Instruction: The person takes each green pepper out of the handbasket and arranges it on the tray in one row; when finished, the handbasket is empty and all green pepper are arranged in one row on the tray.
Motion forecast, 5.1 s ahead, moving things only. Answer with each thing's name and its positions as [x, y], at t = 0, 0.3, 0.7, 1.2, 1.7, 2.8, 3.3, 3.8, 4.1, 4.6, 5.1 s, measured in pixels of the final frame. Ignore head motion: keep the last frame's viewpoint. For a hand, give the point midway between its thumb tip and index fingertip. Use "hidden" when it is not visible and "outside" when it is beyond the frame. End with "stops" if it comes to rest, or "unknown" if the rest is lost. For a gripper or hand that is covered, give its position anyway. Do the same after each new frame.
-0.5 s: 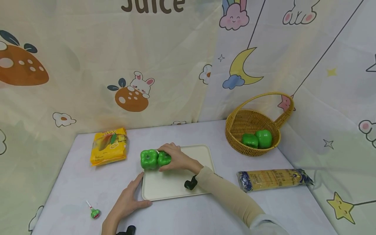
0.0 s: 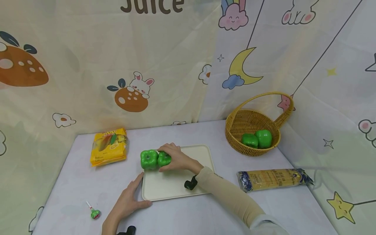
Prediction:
right hand: [158, 162] [159, 161] [163, 158] [172, 154] [179, 149] [224, 127] [244, 116] [257, 116] [262, 118] [264, 121] [263, 122]

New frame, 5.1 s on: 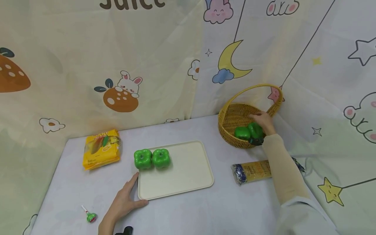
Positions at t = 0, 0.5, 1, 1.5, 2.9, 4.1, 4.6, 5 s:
green bell pepper: [256, 131] [256, 132] [256, 132] [255, 130] [252, 117] [217, 135] [204, 139] [197, 144]
right hand: [254, 114] [250, 121] [249, 122] [251, 119] [250, 107] [214, 128] [201, 134] [193, 139]

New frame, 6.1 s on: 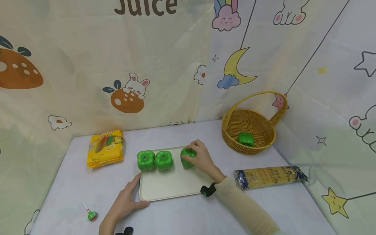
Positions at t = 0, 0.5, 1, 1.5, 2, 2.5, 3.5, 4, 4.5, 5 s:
green bell pepper: [189, 158] [187, 159] [186, 159] [185, 159] [184, 160] [182, 159] stops
right hand: [185, 154] [182, 155] [181, 156] [178, 159] [177, 160] [176, 161] [175, 160] [175, 160] [175, 160] [178, 157]

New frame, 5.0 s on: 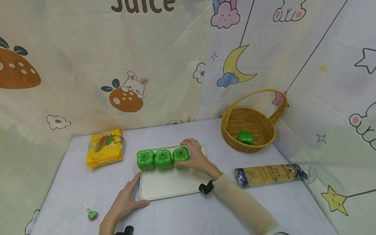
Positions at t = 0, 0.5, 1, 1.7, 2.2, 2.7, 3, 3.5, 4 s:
right hand: [178, 156] [190, 148] [211, 136] [232, 128] [246, 122] [250, 123] [249, 126] [244, 128] [243, 131]

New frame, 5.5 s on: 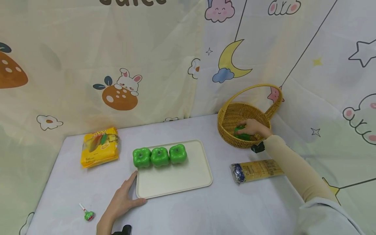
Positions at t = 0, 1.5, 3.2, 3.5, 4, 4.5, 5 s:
green bell pepper: [243, 133] [243, 126] [207, 148] [204, 152] [200, 157] stops
right hand: [239, 129] [241, 120] [204, 143] [201, 148] [195, 153] [193, 152] [192, 149]

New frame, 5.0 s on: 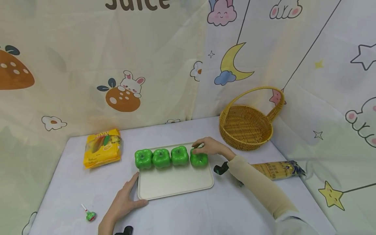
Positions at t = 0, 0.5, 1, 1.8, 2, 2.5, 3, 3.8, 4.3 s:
green bell pepper: [199, 157] [198, 154] [198, 151] [197, 148] [198, 147] [196, 147] [196, 147] [197, 148] [198, 150]
right hand: [193, 150] [194, 144] [194, 141] [193, 136] [193, 136] [195, 133] [197, 136] [193, 148] [195, 150]

